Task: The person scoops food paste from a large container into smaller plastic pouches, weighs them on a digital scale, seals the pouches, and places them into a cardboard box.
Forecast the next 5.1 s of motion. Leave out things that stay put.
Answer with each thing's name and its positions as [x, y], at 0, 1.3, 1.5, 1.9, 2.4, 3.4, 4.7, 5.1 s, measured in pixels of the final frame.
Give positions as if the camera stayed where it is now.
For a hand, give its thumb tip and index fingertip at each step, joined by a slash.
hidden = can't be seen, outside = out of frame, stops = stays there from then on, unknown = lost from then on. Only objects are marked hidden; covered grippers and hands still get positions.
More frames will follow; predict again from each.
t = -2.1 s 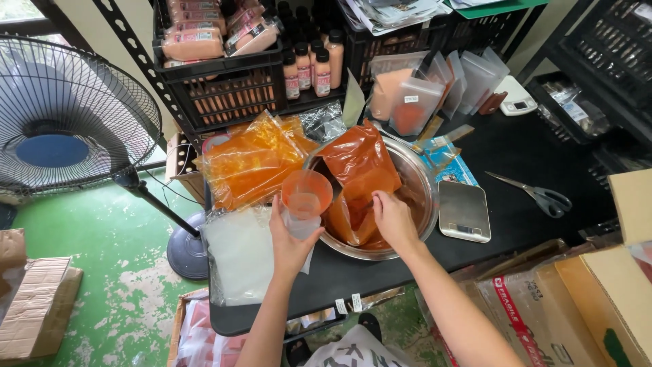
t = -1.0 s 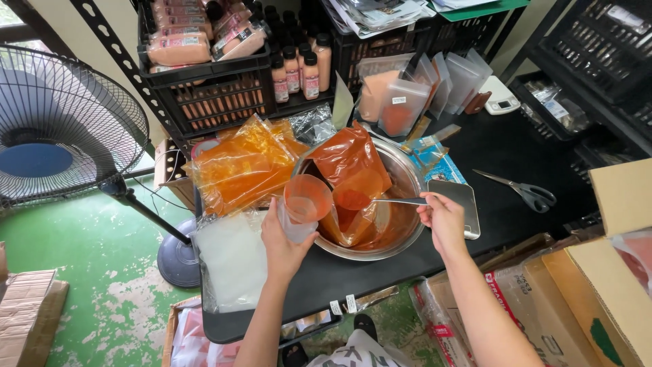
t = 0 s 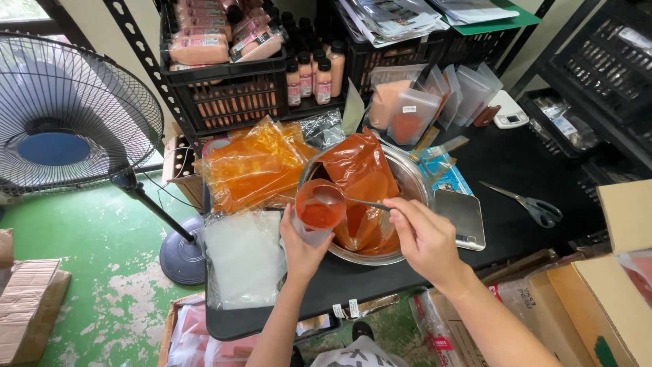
clear pouch with orange funnel: [319, 213] [298, 217] [296, 217] [302, 214] [309, 213] [314, 219] [298, 217] [301, 216]
metal spoon: [359, 202] [368, 220] [368, 222] [383, 213] [405, 202] [357, 209] [370, 221] [382, 215]
left hand: [334, 238]/[287, 203] [321, 236]/[273, 209] [319, 237]/[272, 210] [325, 236]/[278, 207] [329, 236]/[283, 206] [332, 238]/[287, 209] [321, 238]/[275, 212] [323, 238]/[278, 210]
right hand: [391, 209]/[379, 203] [366, 217]/[363, 214] [377, 215]/[372, 215] [413, 211]/[406, 207] [445, 200]/[438, 196] [381, 220]/[368, 213] [375, 221]/[372, 220] [413, 215]/[407, 211]

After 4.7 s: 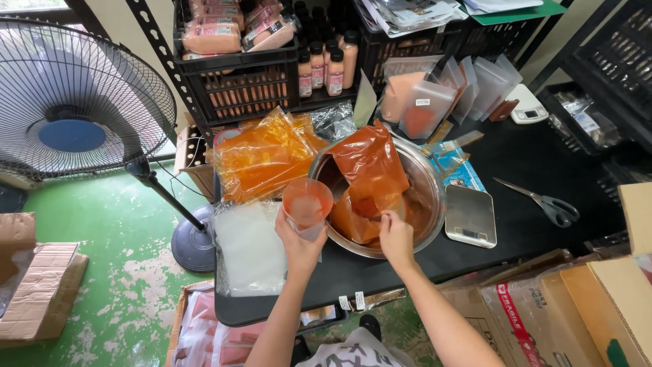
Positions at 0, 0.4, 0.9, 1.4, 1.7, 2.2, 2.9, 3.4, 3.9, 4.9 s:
clear pouch with orange funnel: [307, 209] [310, 209] [323, 207] [327, 208] [323, 213] [317, 213] [310, 213] [315, 210] [325, 210] [321, 215]
metal spoon: [379, 215] [392, 209] [422, 194] [371, 198] [367, 202] [400, 181] [379, 222] [403, 206] [402, 189] [355, 220]
left hand: [330, 230]/[284, 204] [331, 231]/[287, 202] [339, 231]/[299, 197] [342, 231]/[303, 196] [340, 232]/[299, 201] [336, 233]/[294, 202] [331, 232]/[287, 202] [335, 231]/[294, 200] [341, 231]/[303, 198] [337, 233]/[297, 203]
right hand: [384, 216]/[381, 215] [423, 210]/[417, 206] [466, 197]/[459, 191] [412, 198]/[399, 191] [398, 211]/[383, 204] [422, 187]/[413, 181] [387, 218]/[381, 218] [440, 211]/[433, 206] [453, 192]/[445, 184] [389, 220]/[374, 219]

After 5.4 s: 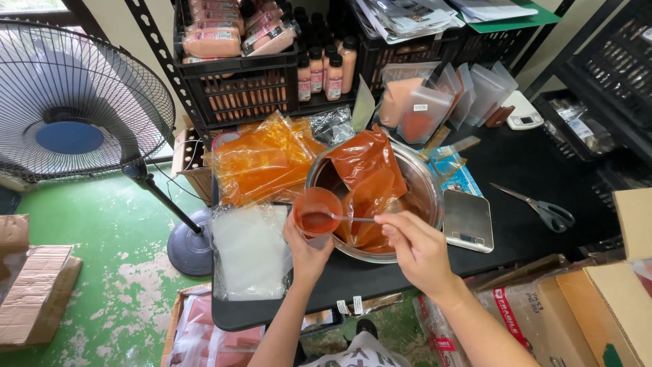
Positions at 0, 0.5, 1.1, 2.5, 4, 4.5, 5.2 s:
clear pouch with orange funnel: [317, 218] [323, 239] [323, 243] [324, 242] [363, 208] [511, 167] [503, 185]
metal spoon: [351, 219] [342, 241] [336, 244] [372, 210] hidden hidden hidden
left hand: [333, 236]/[293, 207] [340, 256]/[303, 228] [343, 262]/[296, 231] [346, 260]/[295, 232] [375, 244]/[355, 185] [514, 193]/[497, 146] [462, 176]/[463, 148]
right hand: [386, 225]/[372, 222] [364, 254]/[354, 245] [358, 260]/[348, 251] [379, 207]/[374, 202] [383, 226]/[379, 226] [413, 229]/[409, 233] [385, 222]/[387, 223]

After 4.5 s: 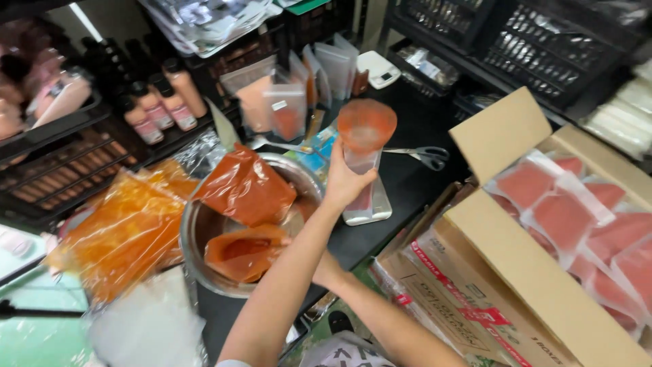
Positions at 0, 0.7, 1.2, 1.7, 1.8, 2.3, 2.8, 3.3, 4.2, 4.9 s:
clear pouch with orange funnel: [364, 148] [375, 160] stops
metal spoon: hidden hidden [257, 235] [259, 236] [259, 236] [274, 237] [279, 236] [282, 230] [280, 231] [265, 233]
open plastic bag of red-orange paste: [246, 254] [246, 254] [258, 242] [260, 236] [262, 235] [274, 238] [272, 239] [272, 238] [262, 242] [266, 240]
left hand: [376, 171]/[347, 131] [331, 170]/[321, 142] [218, 275]/[209, 250] [251, 260]/[237, 239] [255, 259]/[244, 239] [268, 249]/[262, 241] [264, 239]/[259, 232] [262, 240]/[251, 230] [246, 229]/[247, 223] [265, 250]/[246, 222]
right hand: [314, 235]/[314, 239] [289, 237]/[292, 237] [278, 214]/[272, 223] [275, 218]/[269, 230] [275, 219]/[269, 229] [290, 222]/[284, 229] [289, 226]/[285, 229] [290, 221]/[284, 225] [289, 222]/[282, 226] [277, 223]/[267, 229]

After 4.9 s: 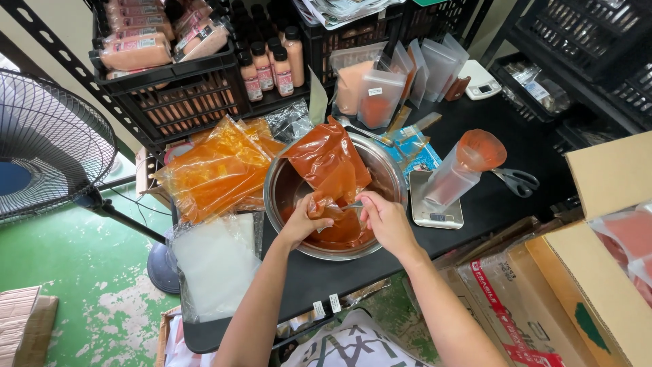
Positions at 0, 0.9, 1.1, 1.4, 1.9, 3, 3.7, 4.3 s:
metal spoon: [349, 206] [335, 206] hidden hidden hidden [356, 196] [389, 206] [389, 206]
open plastic bag of red-orange paste: [340, 215] [335, 220] [329, 222] [324, 223] [326, 219] [332, 217] [336, 197] [333, 177]
left hand: [336, 224]/[323, 194] [324, 222]/[318, 215] [281, 205]/[283, 200] [289, 201]/[293, 199] [300, 200]/[295, 200] [309, 241]/[294, 196] [329, 190]/[319, 194] [349, 170]/[313, 138]
right hand: [365, 200]/[353, 203] [340, 203]/[340, 203] [335, 205]/[341, 207] [331, 203]/[334, 206] [342, 197]/[343, 201] [384, 191]/[373, 187] [389, 197]/[414, 175] [338, 158]/[332, 161]

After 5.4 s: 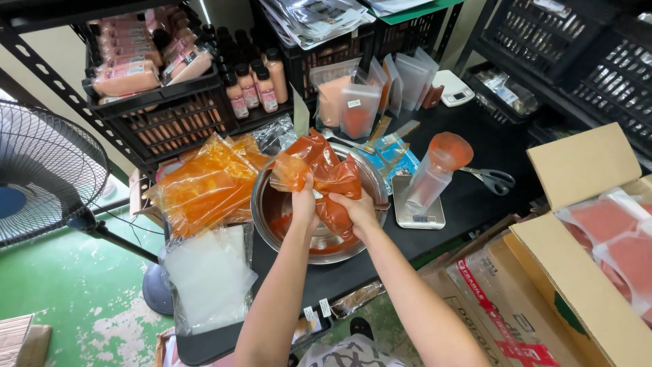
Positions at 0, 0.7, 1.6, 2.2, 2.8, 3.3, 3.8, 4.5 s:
open plastic bag of red-orange paste: [328, 191] [327, 192] [320, 159] [328, 167] [335, 158] [336, 156] [336, 154] [327, 157]
left hand: [310, 170]/[307, 171] [318, 165]/[313, 168] [329, 173]/[318, 170] [329, 171]/[319, 169] [332, 193]/[323, 181] [332, 183]/[323, 171] [338, 166]/[329, 155] [329, 153]/[325, 158]
right hand: [320, 194]/[336, 185] [323, 191]/[338, 164] [347, 165]/[352, 160] [332, 191]/[333, 176] [335, 177]/[342, 162] [333, 185]/[337, 162] [327, 173]/[334, 153] [319, 160]/[324, 154]

